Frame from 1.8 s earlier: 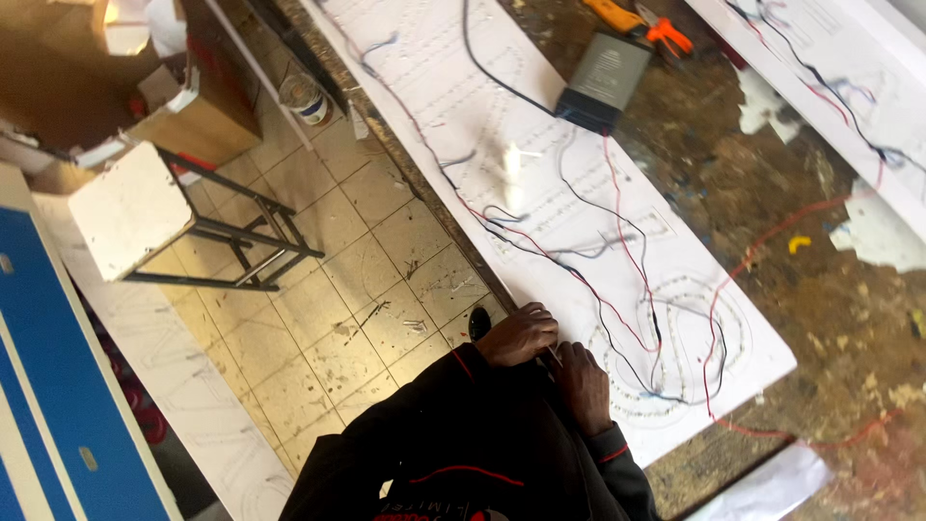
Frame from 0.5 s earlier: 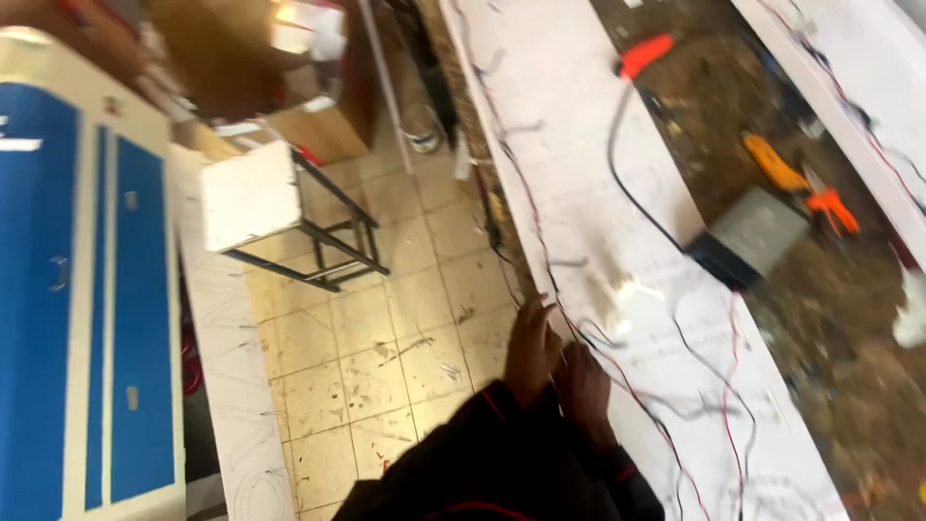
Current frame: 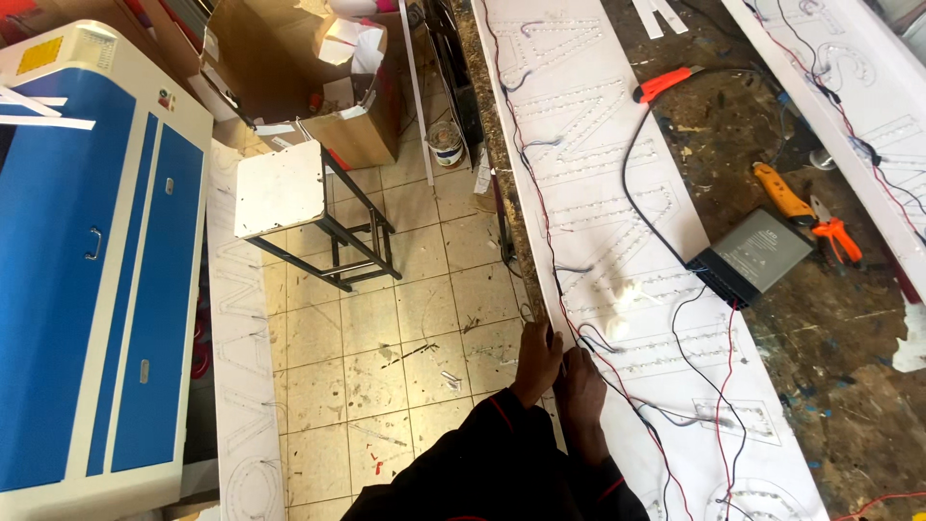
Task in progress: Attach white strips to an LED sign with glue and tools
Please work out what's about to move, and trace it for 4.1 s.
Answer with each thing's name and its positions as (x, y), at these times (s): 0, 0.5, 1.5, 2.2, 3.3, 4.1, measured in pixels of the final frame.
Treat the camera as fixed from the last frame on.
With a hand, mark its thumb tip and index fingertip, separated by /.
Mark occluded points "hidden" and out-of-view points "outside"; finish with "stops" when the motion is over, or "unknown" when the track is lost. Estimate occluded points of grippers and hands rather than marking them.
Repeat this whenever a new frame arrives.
long white edging strip: (538, 275) (539, 278) (541, 267) (539, 253) stops
translucent white glue bottle: (615, 323) (615, 323) (615, 323) (615, 323) (560, 303) (558, 273)
left hand: (557, 330)/(548, 340) (566, 345)/(557, 340) (560, 326)/(548, 304) (557, 320)/(546, 311) stops
right hand: (561, 358)/(568, 368) (559, 359)/(566, 369) (556, 356)/(567, 368) (566, 350)/(577, 356) (557, 296)/(574, 298) (555, 265)/(571, 268)

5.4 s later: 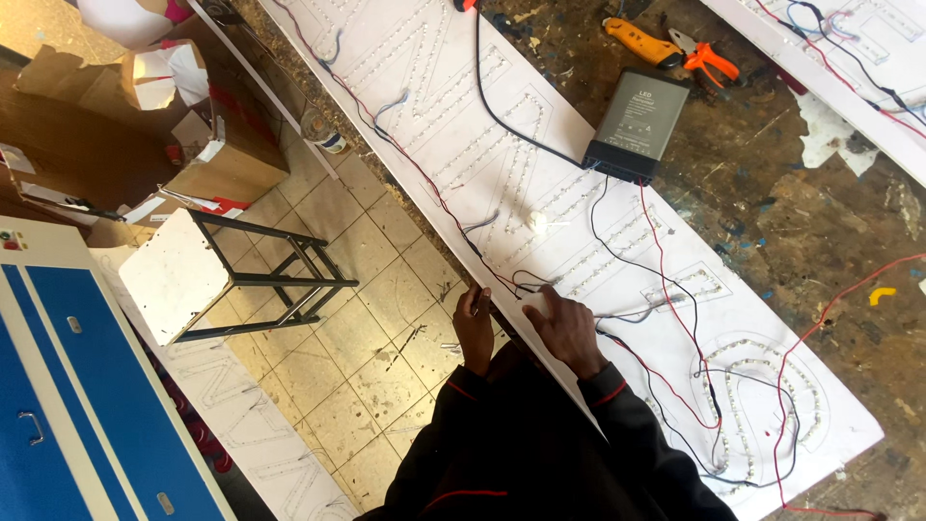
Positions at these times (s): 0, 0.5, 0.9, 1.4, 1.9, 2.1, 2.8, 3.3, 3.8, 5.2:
translucent white glue bottle: (535, 304) (569, 342) (551, 322) (555, 284) (581, 246) stops
white spray bottle with thin nozzle: (538, 223) (538, 223) (538, 223) (538, 223) (538, 223) (538, 223) (490, 259) (491, 265) (561, 328) (572, 347)
left hand: (486, 288)/(479, 281) (487, 290)/(480, 282) (485, 289)/(478, 281) (484, 289)/(478, 284) (483, 292)/(457, 280) (480, 294)/(448, 277) (479, 293)/(444, 277) (480, 291)/(441, 278) (482, 294)/(449, 277) (497, 303)/(498, 297)
right hand: (524, 307)/(540, 302) (556, 345)/(572, 340) (539, 324)/(554, 320) (550, 292)/(559, 281) (578, 265)/(590, 237) (550, 277)/(547, 262) (480, 256)/(478, 279) (473, 261)/(491, 287) (545, 320)/(556, 354) (536, 373)/(548, 376)

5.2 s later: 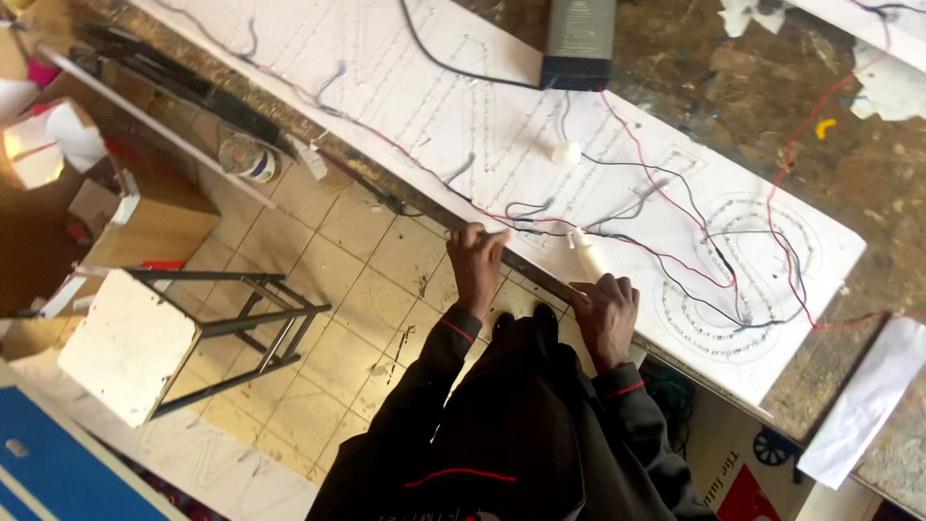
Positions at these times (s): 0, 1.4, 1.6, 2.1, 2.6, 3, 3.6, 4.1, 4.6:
left hand: (505, 237)/(505, 230) (548, 270)/(553, 263) (551, 271)/(553, 267) (551, 269)/(551, 264) (551, 266)/(553, 263) (550, 266)/(553, 263) (552, 268)/(553, 266) (552, 270)/(552, 266) (558, 273)/(559, 272)
right hand: (563, 291)/(575, 291) (572, 290)/(581, 289) (572, 291)/(582, 290) (587, 299)/(598, 299) (583, 292)/(589, 291) (571, 276)/(571, 281) (567, 282)/(569, 287) (560, 280)/(565, 276) (560, 275)/(563, 281)

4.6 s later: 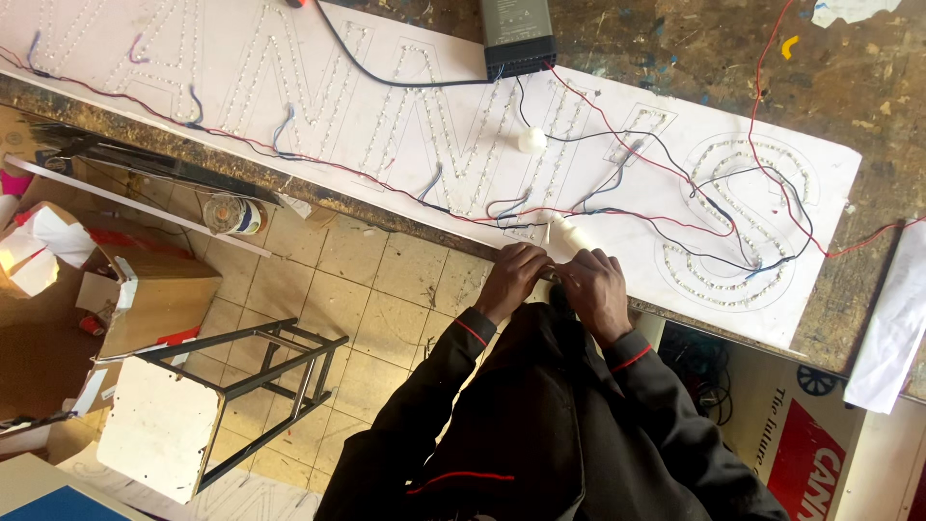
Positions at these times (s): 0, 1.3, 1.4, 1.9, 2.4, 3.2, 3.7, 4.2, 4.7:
long white edging strip: (408, 217) (417, 222) (422, 223) (435, 223) (451, 229) (459, 233) stops
left hand: (551, 266)/(552, 264) (586, 282)/(588, 278) (593, 285)/(597, 281) (630, 297)/(636, 290) (629, 305)/(620, 302) (635, 292)/(620, 291) stops
right hand: (553, 268)/(558, 273) (620, 297)/(622, 291) (630, 300)/(632, 295) (635, 297)/(643, 300) (637, 292)/(651, 303) (637, 298)/(647, 300) (656, 309)/(663, 308) (672, 309)/(673, 308) (653, 305)/(662, 306)

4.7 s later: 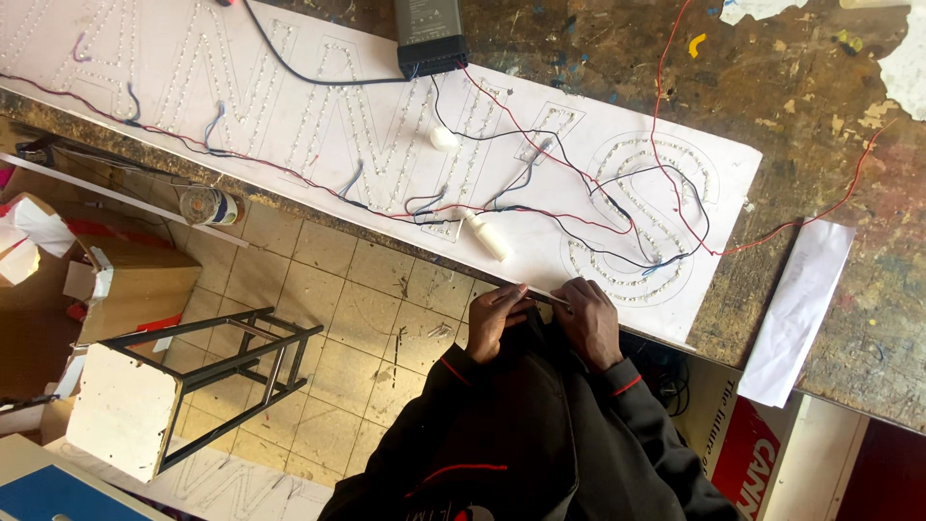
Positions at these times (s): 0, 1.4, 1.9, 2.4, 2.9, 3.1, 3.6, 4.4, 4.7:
long white edging strip: (362, 229) (362, 228) (373, 234) (383, 234) (377, 231) stops
translucent white glue bottle: (443, 139) (479, 191) (545, 279) (538, 270) (539, 268) (521, 262) (553, 268) (571, 274) (594, 278)
left hand: (528, 283)/(525, 284) (534, 291)/(534, 287) (534, 287)/(520, 284) (530, 285)/(520, 284) (528, 285)/(507, 271) (529, 287)/(508, 270) (528, 286)/(514, 275) (529, 286)/(518, 281) (531, 281)/(521, 281)
right hand: (549, 298)/(558, 300) (460, 198)/(476, 177) (536, 285)/(542, 266) (531, 272)/(545, 258) (530, 269)/(543, 258) (515, 263)/(529, 254) (535, 264)/(555, 260) (560, 269)/(578, 266) (577, 278)/(594, 272)

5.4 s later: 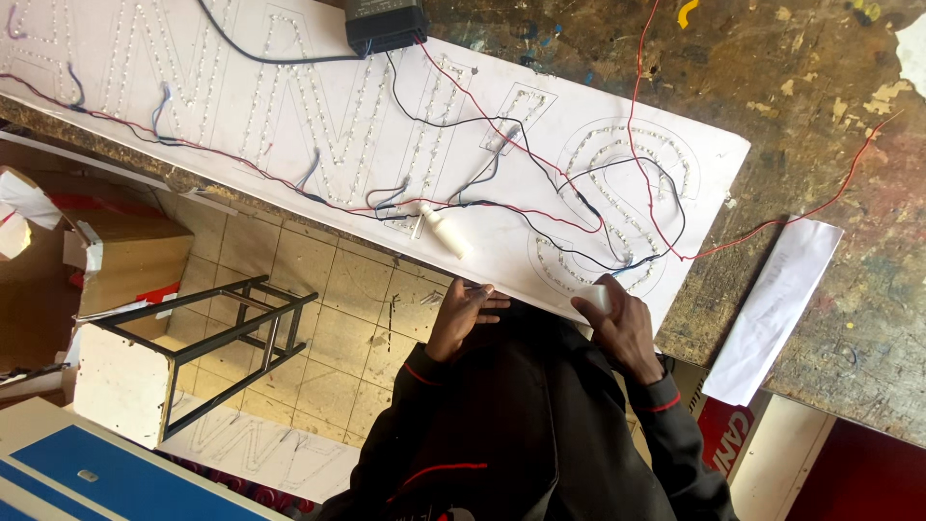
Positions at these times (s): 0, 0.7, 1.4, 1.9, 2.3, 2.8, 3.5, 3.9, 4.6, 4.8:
long white edging strip: (340, 229) (330, 229) (318, 229) (313, 227) (320, 229) (325, 230) (335, 234) (336, 236) (329, 232) (327, 234)
translucent white glue bottle: (593, 300) (521, 242) (487, 217) stops
white spray bottle with thin nozzle: (446, 233) (446, 233) (441, 237) (571, 274) (571, 270) (551, 262) (574, 271) (586, 311) (598, 316) (595, 313)
left hand: (489, 286)/(481, 284) (489, 284)/(484, 283) (487, 283)/(487, 279) (487, 284)/(483, 285) (489, 284)/(485, 284) (501, 284)/(511, 295) (542, 300)/(565, 318) (545, 298)/(562, 317) (538, 302)/(558, 325) (543, 304)/(544, 317)
right hand: (569, 300)/(591, 299) (500, 250)/(514, 240) (444, 261)/(458, 235) (524, 304)/(538, 274) (536, 283)/(555, 279) (529, 259)/(546, 273) (555, 268)/(569, 281) (576, 335)/(589, 305) (581, 329)/(596, 310) (575, 328)/(590, 311)

